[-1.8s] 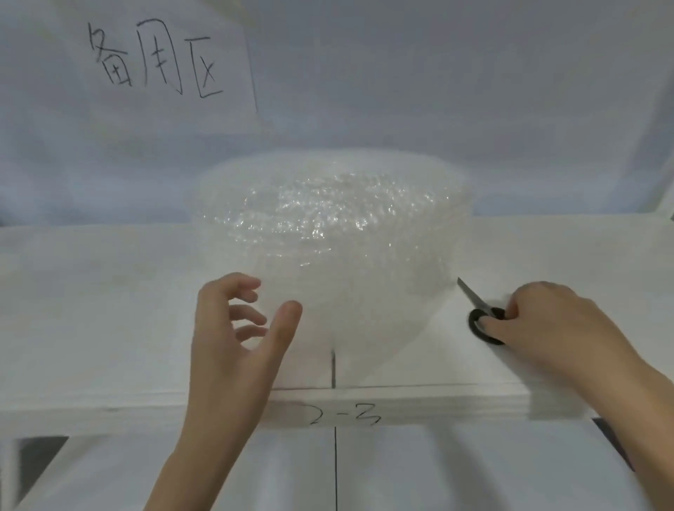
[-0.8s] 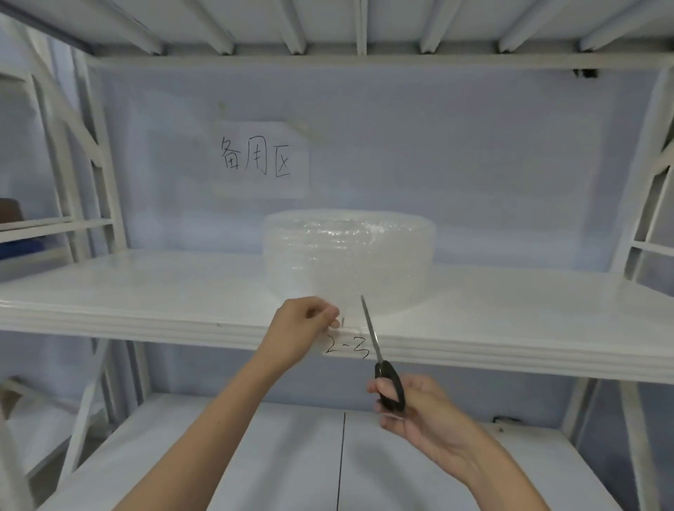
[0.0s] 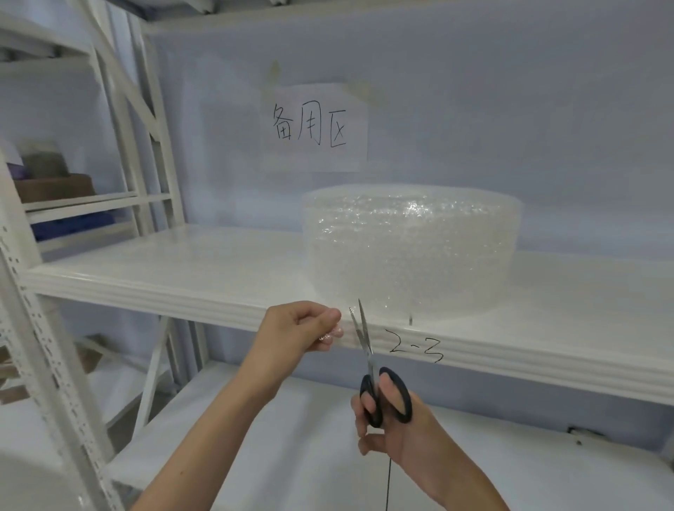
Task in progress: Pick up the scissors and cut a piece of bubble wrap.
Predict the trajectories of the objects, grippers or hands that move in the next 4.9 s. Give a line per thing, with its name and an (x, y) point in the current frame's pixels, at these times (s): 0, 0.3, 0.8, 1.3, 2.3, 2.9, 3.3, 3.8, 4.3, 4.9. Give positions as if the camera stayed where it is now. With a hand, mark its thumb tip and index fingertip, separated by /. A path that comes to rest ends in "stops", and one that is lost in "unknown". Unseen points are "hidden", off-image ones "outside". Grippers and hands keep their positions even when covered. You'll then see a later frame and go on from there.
black-handled scissors: (373, 366) (370, 356) (364, 342) (363, 342) (365, 331) (366, 319) (364, 318) (364, 304) (366, 289) (365, 281)
small bubble wrap piece: (337, 332) (337, 328) (342, 321) (337, 317) (344, 319) (343, 316) (341, 308) (342, 306) (345, 315) (344, 332)
left hand: (336, 311)/(341, 321) (336, 311)/(340, 319) (341, 316)/(343, 323) (345, 298)/(349, 309) (350, 309)/(354, 320) (355, 313)/(358, 323) (345, 278)/(349, 288) (349, 287)/(353, 296) (355, 300)/(357, 311) (356, 327)/(355, 334)
right hand: (368, 381)/(368, 416) (361, 376)/(371, 395) (354, 363)/(368, 387) (347, 369)/(353, 389) (353, 351)/(358, 374) (350, 335)/(356, 360) (349, 341)/(357, 363) (345, 317)/(354, 349) (349, 301)/(336, 330) (351, 288)/(363, 333)

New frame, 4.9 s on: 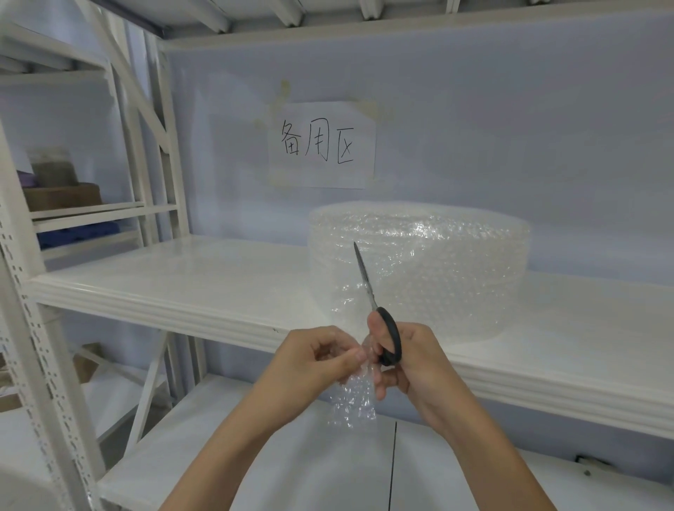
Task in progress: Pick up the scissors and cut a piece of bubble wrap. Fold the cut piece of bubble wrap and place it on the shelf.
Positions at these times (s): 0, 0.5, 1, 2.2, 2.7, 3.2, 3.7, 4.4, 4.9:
black-handled scissors: (375, 306) (495, 290) (541, 329) (527, 333) (527, 333) (527, 333) (527, 333) (527, 333) (538, 332)
small bubble wrap piece: (351, 356) (337, 332) (362, 331) (275, 320) (284, 324) (253, 304) (225, 296) hidden hidden
left hand: (362, 351)/(362, 359) (342, 318)/(348, 325) (368, 317)/(373, 327) (269, 305)/(280, 296) (282, 309)/(288, 301) (251, 309)/(247, 289) (214, 290)/(210, 286) (326, 293)/(330, 294) (383, 323)/(381, 320)
right hand: (360, 312)/(371, 359) (463, 325)/(449, 331) (556, 326)/(567, 357) (303, 297)/(292, 293) (308, 300)/(295, 295) (266, 283)/(267, 282) (243, 279)/(250, 280) (380, 304)/(380, 334) (539, 335)/(561, 350)

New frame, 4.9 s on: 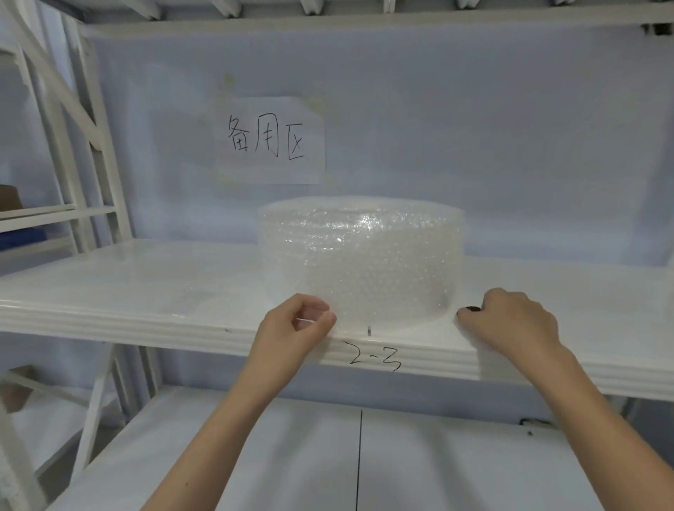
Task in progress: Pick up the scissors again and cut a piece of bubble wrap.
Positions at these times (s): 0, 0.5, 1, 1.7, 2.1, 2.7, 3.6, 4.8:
black-handled scissors: (475, 310) (497, 326) (399, 379) (372, 410) (359, 370) (365, 365) (359, 354) (360, 330)
small bubble wrap piece: hidden hidden hidden (330, 343) (336, 337) (336, 337) (329, 328) (328, 315)
left hand: (334, 314)/(332, 311) (338, 325)/(340, 318) (329, 321)/(333, 329) (328, 323)/(330, 331) (331, 325)/(333, 331) (339, 332)/(340, 339) (338, 308)/(339, 317) (334, 286)/(338, 301)
right hand: (476, 313)/(494, 325) (492, 329)/(526, 331) (405, 412)/(407, 429) (365, 436)/(376, 464) (352, 386)/(354, 413) (362, 384)/(363, 409) (347, 374)/(353, 400) (350, 345)/(358, 372)

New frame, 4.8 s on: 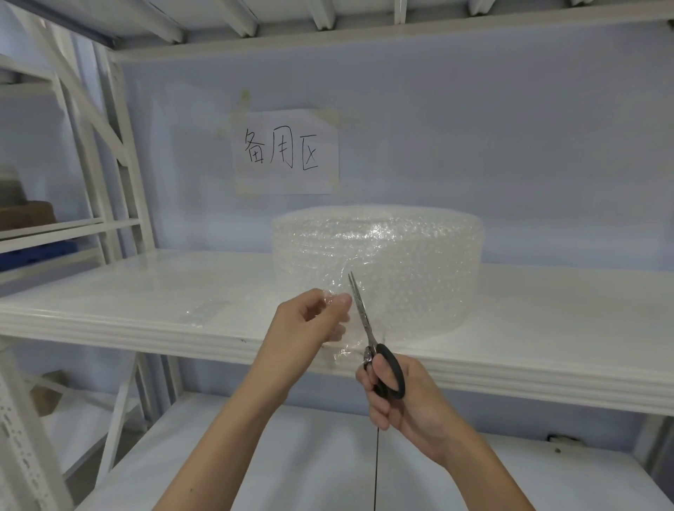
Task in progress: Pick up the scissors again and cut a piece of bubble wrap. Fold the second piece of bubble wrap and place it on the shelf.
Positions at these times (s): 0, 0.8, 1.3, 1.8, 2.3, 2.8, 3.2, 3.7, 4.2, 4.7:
black-handled scissors: (373, 341) (371, 328) (368, 324) (362, 313) (362, 300) (360, 292) (441, 267) (496, 302) (483, 301) (464, 323)
small bubble wrap piece: (340, 326) (342, 325) (342, 324) (343, 326) (345, 333) (340, 342) (324, 326) (336, 330) (320, 329) (310, 329)
left hand: (346, 296)/(350, 311) (350, 308)/(351, 317) (346, 282)/(349, 301) (346, 293)/(349, 301) (350, 304)/(352, 313) (344, 315)/(346, 324) (326, 306)/(331, 314) (334, 304)/(341, 315) (321, 304)/(327, 313) (310, 304)/(314, 312)
right hand: (362, 357)/(371, 385) (363, 343)/(368, 368) (358, 338)/(368, 366) (355, 322)/(360, 358) (358, 310)/(356, 342) (351, 298)/(359, 339) (419, 287)/(412, 294) (486, 303)/(501, 333) (481, 306)/(492, 325) (465, 282)/(474, 306)

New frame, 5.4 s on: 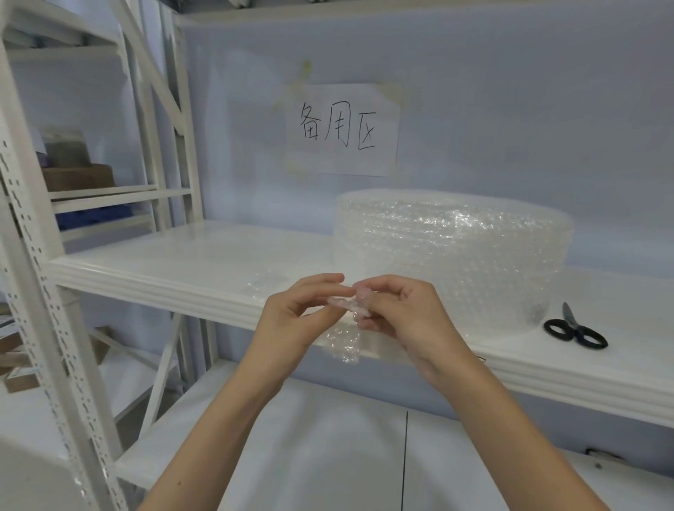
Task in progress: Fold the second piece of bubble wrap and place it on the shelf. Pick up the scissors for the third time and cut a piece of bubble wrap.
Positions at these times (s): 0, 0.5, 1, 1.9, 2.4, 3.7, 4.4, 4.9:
black-handled scissors: (574, 329) (574, 329) (574, 329) (574, 329) (574, 329) (627, 340) (576, 424) (535, 426)
small bubble wrap piece: (347, 322) (331, 312) (311, 311) (242, 274) hidden (257, 285) stops
left hand: (342, 307)/(354, 292) (311, 314)/(336, 293) (304, 308)/(314, 287) (217, 270)/(218, 272) (264, 258)/(271, 255) (445, 310)/(436, 309) (453, 321)/(451, 324) (455, 334)/(458, 339)
right hand: (358, 294)/(351, 292) (344, 291)/(338, 279) (318, 287)/(318, 277) (244, 248)/(245, 248) (281, 266)/(270, 267) (613, 342)/(662, 375) (559, 471)/(531, 467) (537, 444)/(517, 475)

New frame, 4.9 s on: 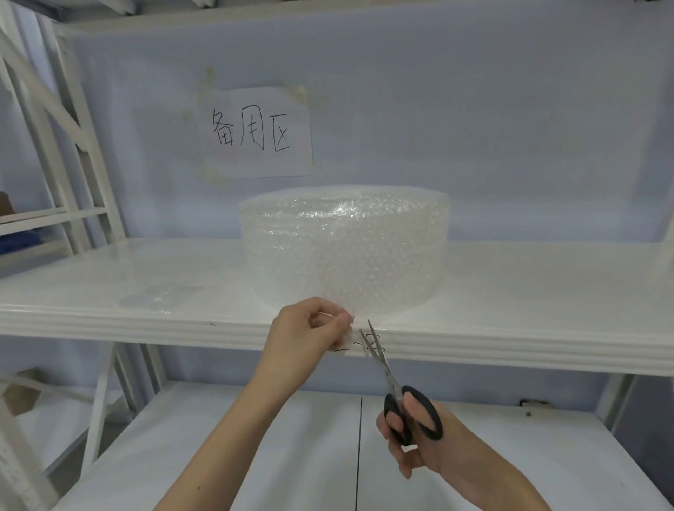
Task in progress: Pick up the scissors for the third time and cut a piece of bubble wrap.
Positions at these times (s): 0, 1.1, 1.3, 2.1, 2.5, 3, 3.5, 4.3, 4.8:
black-handled scissors: (395, 387) (374, 356) (369, 349) (361, 341) (358, 327) (360, 337) (358, 322) (356, 318) (360, 317)
small bubble wrap piece: (352, 333) (349, 327) (348, 324) (344, 321) (341, 320) (339, 323) (341, 323) (332, 312) (338, 309)
left hand: (344, 317)/(348, 321) (350, 320)/(349, 326) (350, 320)/(349, 323) (346, 295)/(348, 310) (343, 302)/(347, 312) (339, 299)/(344, 309) (345, 311)/(349, 320) (325, 263)/(337, 291) (338, 270)/(346, 287)
right hand: (398, 402)/(398, 433) (375, 369)/(378, 399) (369, 365)/(376, 392) (357, 359)/(361, 391) (352, 337)/(362, 373) (365, 344)/(365, 380) (364, 328)/(364, 365) (350, 330)/(359, 363) (356, 332)/(363, 362)

